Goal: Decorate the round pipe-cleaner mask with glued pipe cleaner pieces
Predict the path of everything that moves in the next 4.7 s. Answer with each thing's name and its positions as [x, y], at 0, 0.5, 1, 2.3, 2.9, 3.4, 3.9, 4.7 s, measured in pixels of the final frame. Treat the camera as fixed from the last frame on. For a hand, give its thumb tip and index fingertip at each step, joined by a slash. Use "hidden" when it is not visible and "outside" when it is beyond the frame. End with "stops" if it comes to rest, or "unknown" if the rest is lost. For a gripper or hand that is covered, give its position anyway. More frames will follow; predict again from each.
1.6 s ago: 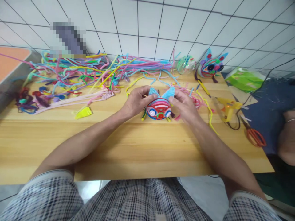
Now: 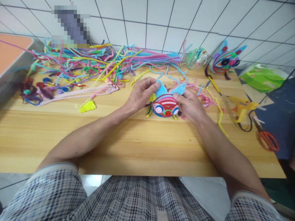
round red pipe-cleaner mask with blue ears: [165, 106] [165, 104] [165, 104] [165, 102] [166, 103] [166, 104] [166, 104] [160, 102]
left hand: [166, 81]/[158, 88] [164, 79]/[155, 88] [159, 74]/[155, 86] [159, 112]/[156, 98] [158, 116]/[155, 98] [158, 115]/[155, 100] [158, 117]/[155, 95] [143, 95]/[144, 92]
right hand: [168, 94]/[168, 91] [172, 90]/[172, 91] [177, 110]/[177, 93] [169, 110]/[171, 105] [169, 116]/[176, 99] [169, 115]/[174, 102] [170, 117]/[179, 99] [169, 108]/[177, 94]

